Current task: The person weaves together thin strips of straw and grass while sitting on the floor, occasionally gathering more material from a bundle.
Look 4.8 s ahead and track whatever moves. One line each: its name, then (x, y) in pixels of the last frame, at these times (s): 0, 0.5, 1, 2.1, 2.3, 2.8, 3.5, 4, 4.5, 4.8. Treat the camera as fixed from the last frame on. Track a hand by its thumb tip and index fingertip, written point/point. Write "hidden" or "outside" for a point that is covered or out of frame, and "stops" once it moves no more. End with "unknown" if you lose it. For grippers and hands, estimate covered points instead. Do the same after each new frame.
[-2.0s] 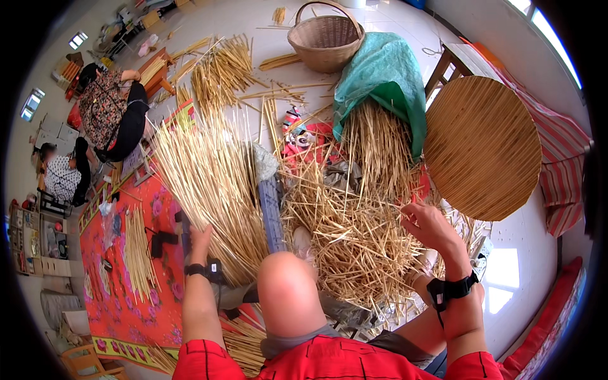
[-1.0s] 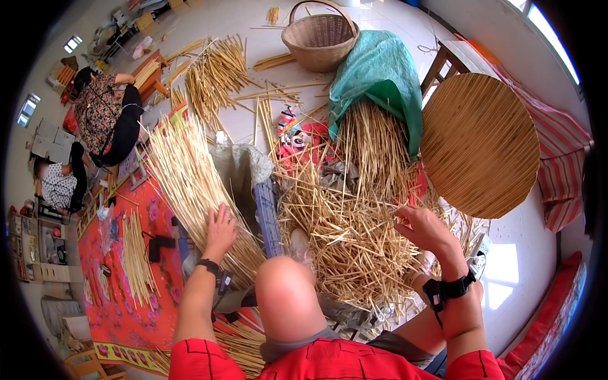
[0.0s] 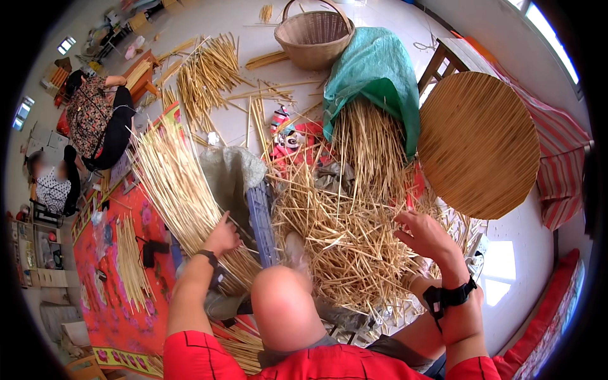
large bundle of pale straw: (184, 193) (188, 194) (184, 197) (191, 205) (192, 201) (192, 202) (186, 204) (186, 204) (196, 209) (195, 206)
left hand: (238, 242)/(229, 239) (237, 219)/(235, 213) (251, 250)/(253, 249) (265, 249)/(272, 248) (246, 247)/(246, 247) (239, 247)/(241, 243) (237, 180)/(247, 191) (256, 230)/(256, 236) (264, 244)/(268, 243) (270, 239)/(272, 242)
right hand: (397, 233)/(399, 222) (395, 235)/(396, 222) (393, 237)/(394, 223) (387, 241)/(388, 230) (389, 243)/(390, 231) (387, 243)/(388, 231) (388, 242)/(388, 229) (388, 243)/(388, 230) (384, 242)/(384, 230) (383, 242)/(383, 229)

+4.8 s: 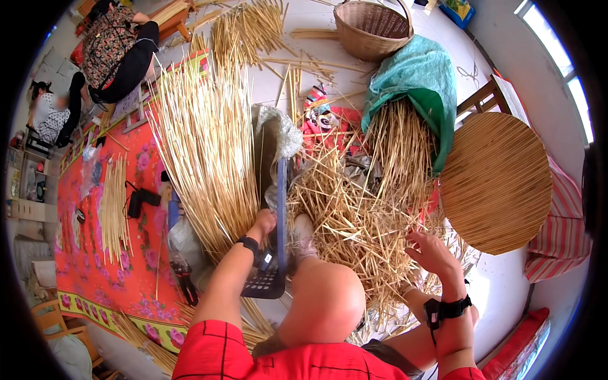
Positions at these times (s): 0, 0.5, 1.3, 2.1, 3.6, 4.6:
large bundle of pale straw: (209, 161) (212, 159) (219, 156) (219, 138) stops
left hand: (277, 215)/(278, 219) (279, 223)/(280, 218) (279, 253)/(284, 250) (264, 212)/(265, 207) (389, 120)/(387, 114) (394, 124)/(394, 118)
right hand: (409, 250)/(410, 237) (411, 251)/(412, 239) (415, 253)/(417, 240) (411, 250)/(412, 241) (375, 190)/(381, 193) (388, 172)/(389, 175)

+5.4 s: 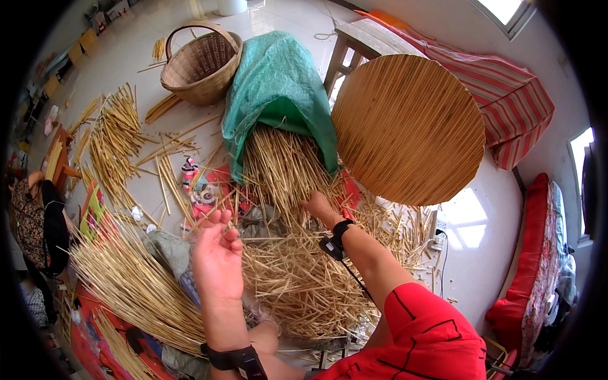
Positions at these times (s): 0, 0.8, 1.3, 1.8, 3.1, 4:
long straw stalk: hidden (303, 206) (284, 279) (280, 259) (232, 207) (283, 191)
left hand: (214, 226)/(217, 211) (214, 228)/(218, 214) (202, 228)/(207, 212) (187, 226)/(190, 212) (255, 235)/(269, 227) (302, 252)/(304, 253)
right hand: (301, 201)/(311, 197) (305, 239)/(310, 234) (314, 310)/(319, 306) (333, 286)/(336, 281) (330, 285)/(323, 282) (320, 296)/(313, 295)

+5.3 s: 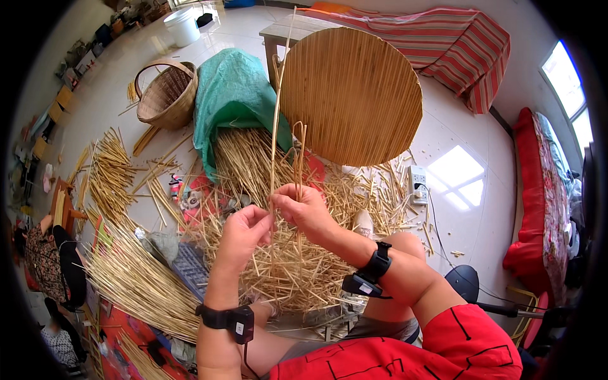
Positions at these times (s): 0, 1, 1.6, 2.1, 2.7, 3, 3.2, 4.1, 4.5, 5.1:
long straw stalk: (275, 138) (278, 147) (267, 131) (267, 132) (271, 133) (250, 137) (217, 142) (200, 128) (195, 129) (209, 133)
small bunch of bent straw pieces: (300, 166) (303, 164) (302, 167) (296, 167) (300, 164) (294, 168) (283, 179) (276, 190) (273, 191) (278, 185)
left hand: (272, 216)/(272, 221) (275, 220)/(273, 225) (272, 217)/(271, 222) (274, 217)/(272, 223) (273, 217)/(271, 225) (254, 202)/(257, 204) (247, 200)/(249, 199) (250, 208)/(252, 207) (249, 211)/(250, 208) (247, 204)/(248, 201)
right hand: (275, 199)/(274, 201) (277, 202)/(275, 201) (273, 207)/(273, 206) (274, 210)/(273, 208) (275, 206)/(273, 206) (269, 208)/(266, 210) (261, 220)/(260, 219) (261, 222)/(265, 224) (260, 225)/(264, 227) (262, 217)/(261, 223)

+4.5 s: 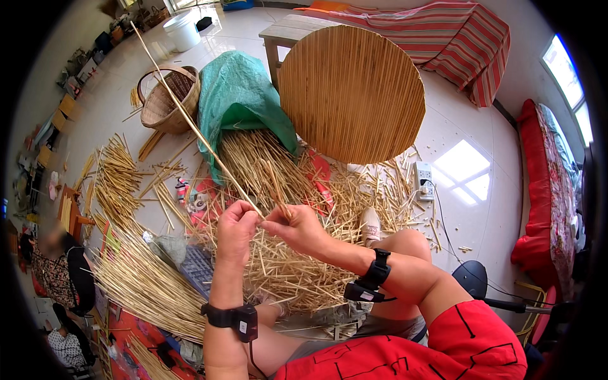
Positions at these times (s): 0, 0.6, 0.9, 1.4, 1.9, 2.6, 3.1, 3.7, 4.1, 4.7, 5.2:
long straw stalk: (198, 133) (212, 136) (203, 133) (210, 128) (204, 127) (235, 137) (284, 130) stops
small bunch of bent straw pieces: (277, 192) (282, 186) (279, 187) (277, 190) (283, 180) (300, 166) (308, 156) (307, 160) (304, 159) (302, 161) (310, 159)
left hand: (254, 212)/(254, 210) (251, 205)/(252, 203) (252, 200)/(256, 200) (249, 202)/(256, 201) (267, 248)/(263, 246) (251, 204)/(262, 207) (275, 209)/(279, 215) (283, 212)/(287, 213) (282, 212)/(288, 213) (282, 213)/(288, 218) (283, 214)/(286, 220)
right hand: (265, 225)/(269, 227) (266, 218)/(266, 224) (266, 218)/(267, 226) (265, 220)/(263, 227) (267, 214)/(264, 221) (276, 199)/(273, 200) (282, 190)/(280, 191) (285, 199)/(282, 197) (283, 202)/(281, 200) stops

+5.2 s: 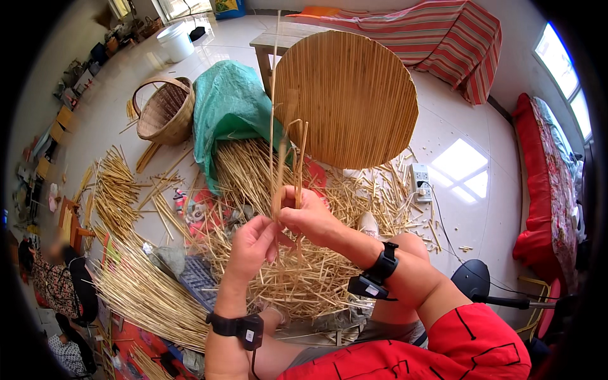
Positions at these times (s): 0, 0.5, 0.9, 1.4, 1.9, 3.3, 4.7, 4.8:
long straw stalk: (272, 138) (251, 161) (189, 150) (290, 154) (240, 181) (268, 186) (268, 180) (271, 178)
small bunch of bent straw pieces: (300, 168) (300, 168) (264, 231) (309, 155) (292, 180) (301, 164) (297, 163) (302, 158)
left hand: (276, 224)/(280, 230) (262, 216)/(270, 220) (217, 209)/(225, 211) (277, 224)/(280, 219) (249, 213)/(256, 214) (278, 221)/(279, 223) (276, 215)/(278, 218) (277, 216)/(278, 218)
right hand: (278, 214)/(276, 210) (278, 212)/(276, 212) (290, 266)/(280, 260) (282, 187)/(277, 191) (265, 215)/(261, 213) (275, 198)/(275, 200) stops

